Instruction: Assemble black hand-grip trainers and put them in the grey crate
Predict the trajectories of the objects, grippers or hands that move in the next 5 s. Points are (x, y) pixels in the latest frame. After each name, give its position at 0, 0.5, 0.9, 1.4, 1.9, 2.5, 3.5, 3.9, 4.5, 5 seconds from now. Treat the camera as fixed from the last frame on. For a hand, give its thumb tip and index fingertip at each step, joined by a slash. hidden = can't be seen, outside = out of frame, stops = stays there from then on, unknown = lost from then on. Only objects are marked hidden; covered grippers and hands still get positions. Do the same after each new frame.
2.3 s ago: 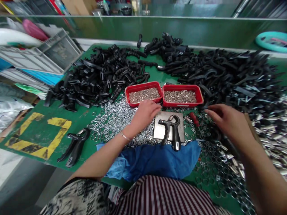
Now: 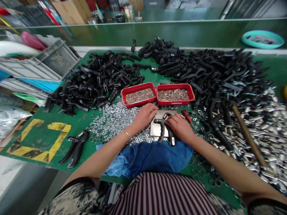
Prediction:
wooden-handled claw hammer: (247, 131) (245, 128) (229, 132) (198, 140) (190, 135) (208, 130) (210, 129) (208, 132) (209, 123) (193, 129)
left hand: (158, 111)/(160, 111) (138, 98)/(137, 99) (136, 95)/(137, 96) (134, 95)/(136, 94) (149, 106)/(150, 104) (170, 111)/(171, 113) (172, 114)/(170, 115) (179, 116)/(176, 117) (167, 127)/(161, 126) (166, 127)/(163, 126)
right hand: (165, 123)/(165, 123) (234, 125)/(247, 130) unknown

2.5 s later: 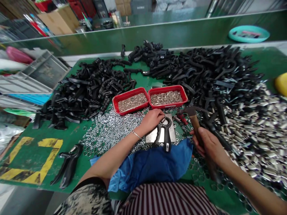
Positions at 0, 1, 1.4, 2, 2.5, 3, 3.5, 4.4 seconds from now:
black hand-grip trainer: (164, 133) (164, 133) (164, 133) (164, 132) (167, 133) (61, 157) (62, 160) (64, 165)
wooden-handled claw hammer: (201, 139) (202, 139) (200, 143) (197, 137) (183, 141) (207, 151) (255, 171) (255, 171)
left hand: (164, 115)/(165, 117) (166, 118)/(165, 119) (173, 120)/(171, 121) (163, 133)/(156, 131) (162, 132)/(159, 131) (66, 155)/(64, 160) (87, 117)/(92, 113) (127, 128)/(129, 127)
right hand: (199, 129)/(192, 133) (195, 132)/(189, 136) (194, 131)/(192, 133) (190, 123)/(191, 129) (189, 134)/(191, 136) unknown

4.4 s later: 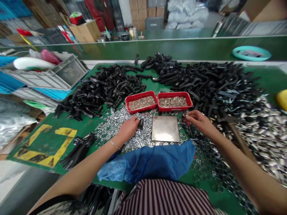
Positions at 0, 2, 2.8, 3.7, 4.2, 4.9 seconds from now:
short black plastic grip handle: (140, 124) (163, 121) hidden (161, 122) hidden hidden
silver metal spring cylinder: hidden (178, 120) (187, 120) (205, 134) (206, 137) (203, 137)
left hand: (136, 125)/(138, 124) (173, 122)/(167, 118) unknown
right hand: (187, 116)/(187, 115) (176, 121)/(178, 118) (185, 121)/(185, 119) (203, 132)/(202, 131) (205, 137)/(202, 134) (200, 136)/(198, 134)

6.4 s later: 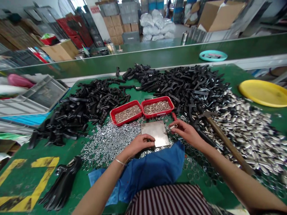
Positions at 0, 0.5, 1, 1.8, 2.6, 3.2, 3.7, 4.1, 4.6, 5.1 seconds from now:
short black plastic grip handle: (147, 142) (149, 138) (150, 134) (152, 127) (158, 130) (151, 130) (152, 130) (154, 133) (155, 136) (153, 126)
silver metal spring cylinder: (174, 127) (170, 131) (165, 134) (148, 118) (155, 123) (143, 118) (145, 118) (147, 119) (151, 120) (149, 120)
left hand: (158, 144)/(156, 140) (151, 133)/(151, 133) unknown
right hand: (173, 129)/(171, 126) (167, 132)/(168, 130) (163, 135)/(162, 133) (172, 137)/(173, 138) (157, 130)/(160, 128) (224, 103)/(221, 103) unknown

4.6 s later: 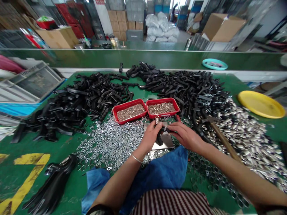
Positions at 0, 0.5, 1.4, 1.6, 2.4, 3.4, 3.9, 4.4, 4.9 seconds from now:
wooden-handled claw hammer: (226, 144) (226, 144) (226, 144) (226, 144) (227, 142) (200, 152) (197, 148) (190, 137) (188, 137)
short black plastic grip handle: (159, 137) (157, 127) (163, 133) (165, 141) (152, 135) (156, 135) (157, 135) (156, 134) (163, 144)
silver metal spring cylinder: (157, 120) (156, 120) (161, 125) (165, 127) (164, 133) (164, 133) (165, 134) (164, 134) (168, 130)
left hand: (161, 122)/(163, 124) (160, 122)/(158, 125) (164, 126)/(165, 126) (166, 129)/(166, 129) (156, 107)/(155, 108) (158, 129)/(158, 130) (164, 137)/(160, 128) (164, 142)/(158, 125) (133, 111)/(134, 108)
right hand: (170, 133)/(167, 129) (162, 130)/(162, 128) (165, 133)/(166, 141) (167, 136)/(166, 145) (219, 136)/(220, 130) (190, 145)/(189, 142) (187, 146)/(186, 143) (180, 132)/(179, 132) (168, 132)/(163, 134)

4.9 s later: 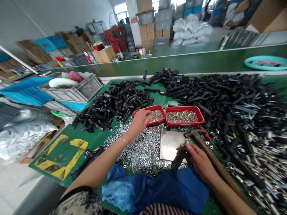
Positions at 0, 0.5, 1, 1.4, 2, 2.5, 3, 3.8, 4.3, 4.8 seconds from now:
short black plastic grip handle: (179, 157) (182, 161) (184, 164) (206, 155) (237, 169) (192, 163) (187, 164) (186, 183) (185, 191) (184, 180)
silver metal spring cylinder: (187, 143) (188, 145) (188, 146) (207, 133) (214, 135) (191, 139) (189, 142) (200, 161) (194, 166) (191, 154)
hooked black plastic grip handle: hidden hidden (166, 80) (179, 149) (171, 159) (178, 153) (178, 153) (181, 162) (183, 169) (179, 163)
left hand: (151, 117)/(153, 114) (160, 93)/(162, 88) (169, 80)/(167, 79) (175, 161)/(176, 150) (180, 147)/(178, 145) (182, 138)/(187, 147) (185, 142)/(186, 146) (194, 174)/(186, 156) (197, 178)/(190, 153) (190, 161)/(187, 148)
right hand: (186, 145)/(181, 146) (186, 144)/(185, 147) (187, 144)/(185, 149) (208, 134)/(203, 139) (218, 137)/(208, 142) (191, 141)/(193, 146) (190, 144)/(192, 148) (189, 162)/(185, 163) (187, 164)/(182, 164) (187, 155)/(191, 162)

